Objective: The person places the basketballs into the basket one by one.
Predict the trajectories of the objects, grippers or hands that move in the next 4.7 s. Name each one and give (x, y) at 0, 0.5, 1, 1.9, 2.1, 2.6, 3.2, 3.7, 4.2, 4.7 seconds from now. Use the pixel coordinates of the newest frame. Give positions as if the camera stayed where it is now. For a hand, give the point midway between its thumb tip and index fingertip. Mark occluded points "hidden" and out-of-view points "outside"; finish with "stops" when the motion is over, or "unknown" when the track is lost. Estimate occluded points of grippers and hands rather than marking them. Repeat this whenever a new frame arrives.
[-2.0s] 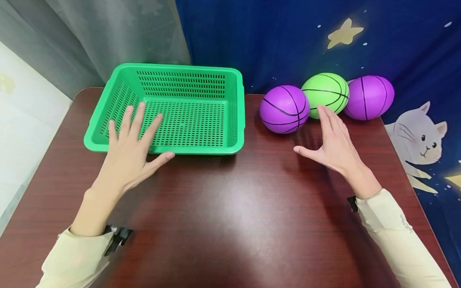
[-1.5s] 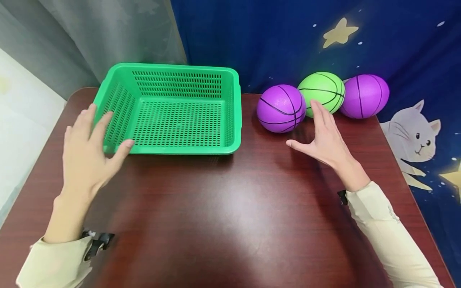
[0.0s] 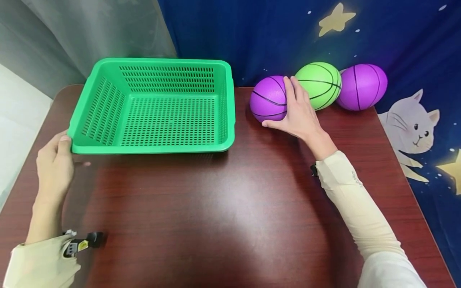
purple basketball: (274, 100) (274, 101) (273, 81) (225, 79) (214, 88) (199, 102) (190, 107) (187, 116) (190, 118) (195, 121)
right hand: (271, 99) (271, 100) (274, 81) (230, 80) (217, 88) (201, 98) (193, 103) (184, 113) (185, 116) (190, 106)

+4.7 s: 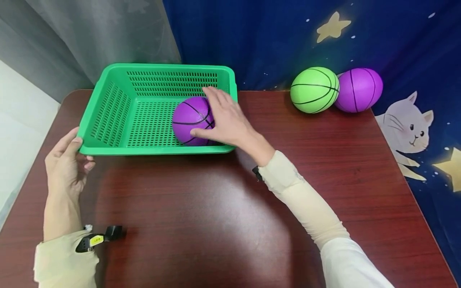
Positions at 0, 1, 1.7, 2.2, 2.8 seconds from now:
green basketball: (315, 90) (315, 90) (315, 90) (318, 89) (304, 85)
right hand: (194, 109) (293, 87) (297, 91) (299, 93) (282, 94)

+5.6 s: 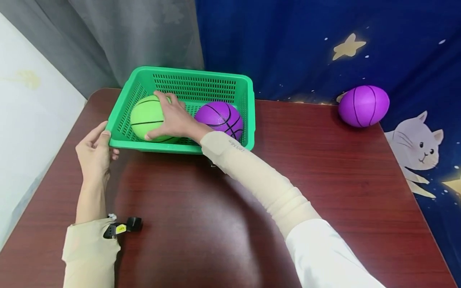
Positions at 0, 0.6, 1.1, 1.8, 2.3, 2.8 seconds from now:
right hand: (142, 113) (142, 114) (137, 105) (152, 93) (186, 83) (230, 69)

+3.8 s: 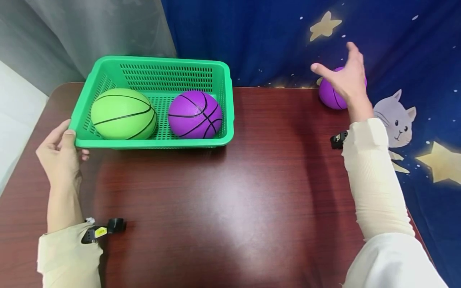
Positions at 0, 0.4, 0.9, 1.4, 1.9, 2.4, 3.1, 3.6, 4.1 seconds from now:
purple basketball: (342, 88) (342, 88) (342, 88) (343, 88) (343, 88) (357, 82) (357, 47) (324, 34) (279, 36)
right hand: (330, 52) (347, 65) (351, 75) (346, 78) (346, 78) (360, 73) (360, 41) (326, 28) (281, 29)

